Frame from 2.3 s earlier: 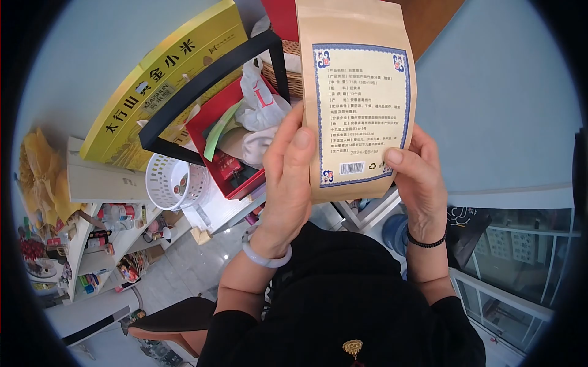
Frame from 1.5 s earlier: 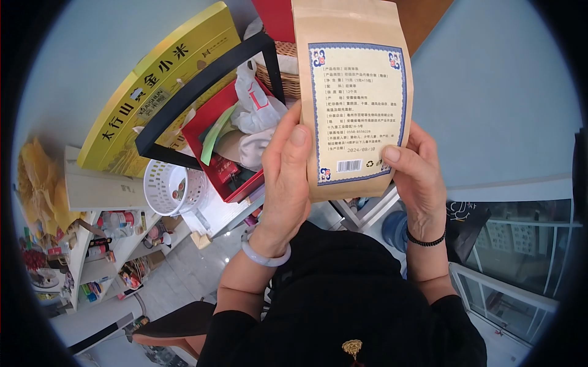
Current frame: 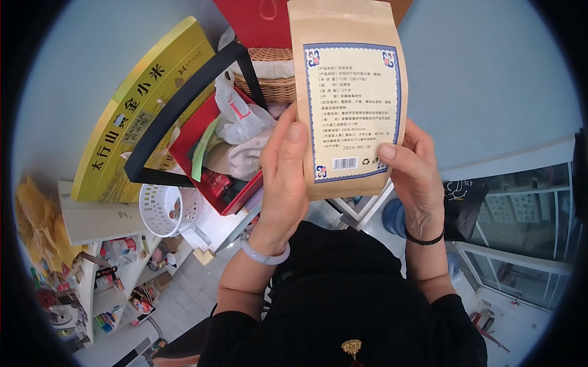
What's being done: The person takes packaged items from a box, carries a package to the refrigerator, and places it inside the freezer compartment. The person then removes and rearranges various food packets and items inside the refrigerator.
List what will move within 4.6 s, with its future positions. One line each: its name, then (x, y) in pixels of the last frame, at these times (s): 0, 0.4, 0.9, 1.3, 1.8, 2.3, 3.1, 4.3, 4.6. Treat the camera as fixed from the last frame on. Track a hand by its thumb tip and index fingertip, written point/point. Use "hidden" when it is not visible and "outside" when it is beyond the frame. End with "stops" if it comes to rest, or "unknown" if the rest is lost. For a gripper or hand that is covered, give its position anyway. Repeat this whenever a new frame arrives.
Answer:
brown kraft paper pouch with printed label: (347, 99) (354, 102) (364, 101) (362, 100) (353, 98) (343, 104) (439, 177) (507, 314) (489, 346)
left hand: (288, 121)/(316, 103) (291, 121)/(323, 106) (314, 122)/(335, 102) (338, 146)/(331, 103) unknown
right hand: (384, 147)/(368, 113) (389, 149)/(375, 115) (400, 147)/(383, 116) (400, 146)/(382, 114) (392, 141)/(375, 110) (380, 142)/(365, 115) (467, 184)/(440, 150) (495, 326)/(501, 322) (482, 351)/(483, 348)

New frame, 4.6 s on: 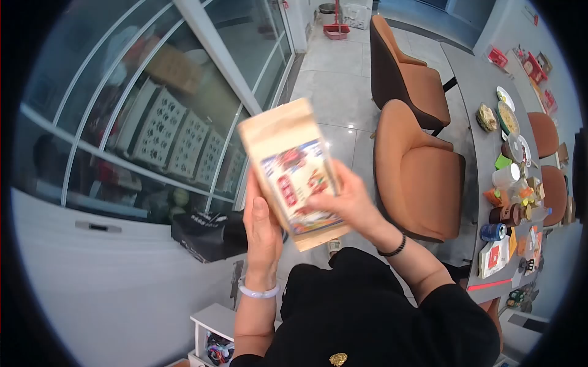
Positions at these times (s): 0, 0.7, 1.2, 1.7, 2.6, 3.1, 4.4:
brown kraft paper pouch with printed label: (294, 174) (385, 27) (410, 33) outside outside outside outside
white-framed sliding glass door: (260, 50) (260, 50) (260, 50) (260, 50) (260, 50) outside outside
left hand: (257, 197)/(261, 164) (350, 33)/(353, 41) (398, 28)/(407, 38) outside outside outside outside
right hand: (310, 199)/(312, 163) (386, 32)/(400, 33) (420, 26)/(418, 31) outside outside outside outside

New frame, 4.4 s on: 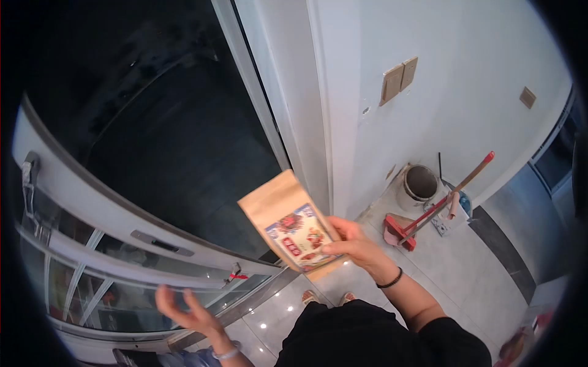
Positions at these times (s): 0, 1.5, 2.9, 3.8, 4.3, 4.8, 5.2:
brown kraft paper pouch with printed label: (292, 225) (221, 225) (176, 243) (197, 245) (261, 242) (281, 234) (290, 242)
white-framed sliding glass door: (119, 271) (157, 313) hidden hidden hidden hidden hidden
refrigerator door with shelves: hidden (239, 148) (294, 299) (144, 296) (250, 337) (234, 320) (217, 323)
left hand: (188, 289)/(162, 286) (227, 242)/(223, 228) (165, 242)/(176, 243) (185, 233)/(199, 243) (246, 227)/(258, 237) (267, 219)/(272, 228) (268, 240)/(291, 239)
right hand: (323, 250)/(313, 227) (272, 257)/(270, 253) (291, 251)/(299, 247) (209, 306)/(211, 307) (236, 361)/(253, 362) (215, 334)/(225, 362) (220, 322)/(222, 362)

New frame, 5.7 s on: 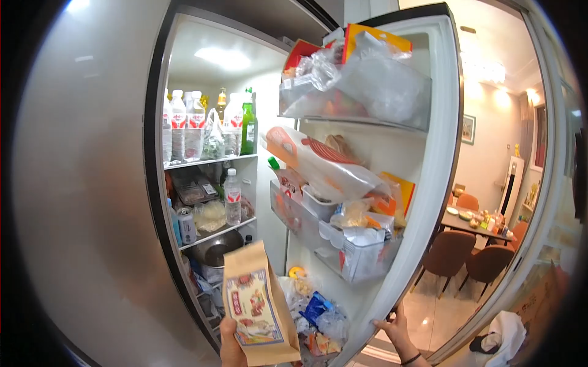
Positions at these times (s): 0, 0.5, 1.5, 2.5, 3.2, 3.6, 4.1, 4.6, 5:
brown kraft paper pouch with printed label: (256, 306) (263, 188) outside outside outside outside (294, 358) (298, 352) outside
refrigerator door with shelves: (354, 206) (348, 223) (351, 277) (349, 278) (360, 283) (368, 278) (376, 273) (373, 271) (369, 269)
left hand: (231, 320)/(243, 307) (208, 185)/(231, 172) outside outside outside outside (297, 360)/(288, 358) (300, 354)/(294, 354) outside
right hand: (373, 324)/(390, 299) (375, 323)/(394, 298) (393, 309)/(398, 294) (406, 301)/(405, 295) (425, 293)/(422, 288) unknown

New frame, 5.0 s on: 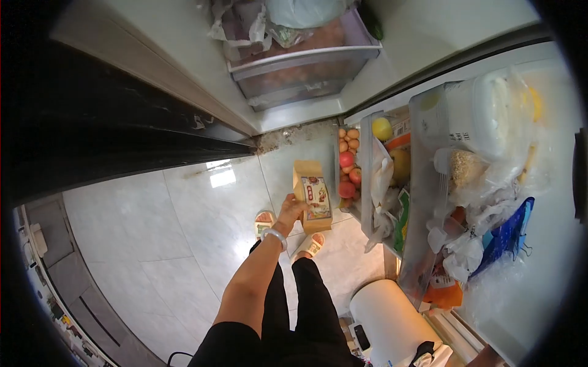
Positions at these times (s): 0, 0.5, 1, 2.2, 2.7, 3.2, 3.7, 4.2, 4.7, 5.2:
brown kraft paper pouch with printed label: (312, 195) (309, 194) (306, 225) (302, 350) hidden hidden hidden hidden hidden hidden
refrigerator door with shelves: (528, 197) (541, 196) (543, 199) hidden hidden hidden hidden hidden hidden hidden
left hand: (309, 206)/(301, 195) (306, 212)/(305, 199) (292, 243)/(298, 225) (232, 358)/(283, 336) unknown
right hand: (493, 293)/(500, 279) (499, 293)/(507, 279) (495, 308)/(505, 291) (501, 358)/(530, 329) unknown

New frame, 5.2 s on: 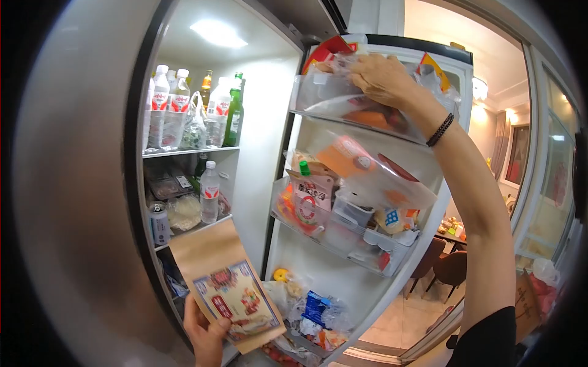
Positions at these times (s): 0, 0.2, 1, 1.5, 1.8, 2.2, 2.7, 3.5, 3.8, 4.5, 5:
brown kraft paper pouch with printed label: (226, 284) (245, 244) (409, 235) (483, 226) (485, 170) (481, 154) (476, 161) (477, 162) (477, 163) (452, 104) (425, 60)
clear plastic bag of dark red food: (354, 72) (373, 73) stops
yellow and white food packet: (435, 81) (435, 81) (435, 81) (435, 81) (435, 81) (435, 81) (433, 89) (414, 74) (416, 78) (403, 72) (394, 69)
left hand: (225, 313)/(210, 287) (250, 285)/(224, 253) (388, 278)/(363, 224) (413, 242)/(434, 215) (392, 126)/(396, 114) (392, 55)/(391, 46) (429, 78)/(414, 59) (397, 54)/(385, 45) (407, 67)/(396, 55) unknown
right hand: (356, 81)/(359, 78) (352, 131)/(349, 98) (467, 153)/(430, 157) (498, 143)/(494, 163) (470, 98)/(470, 99) (446, 104)/(451, 102) (455, 108)/(454, 108) (453, 108)/(458, 113) (454, 107)/(460, 112) unknown

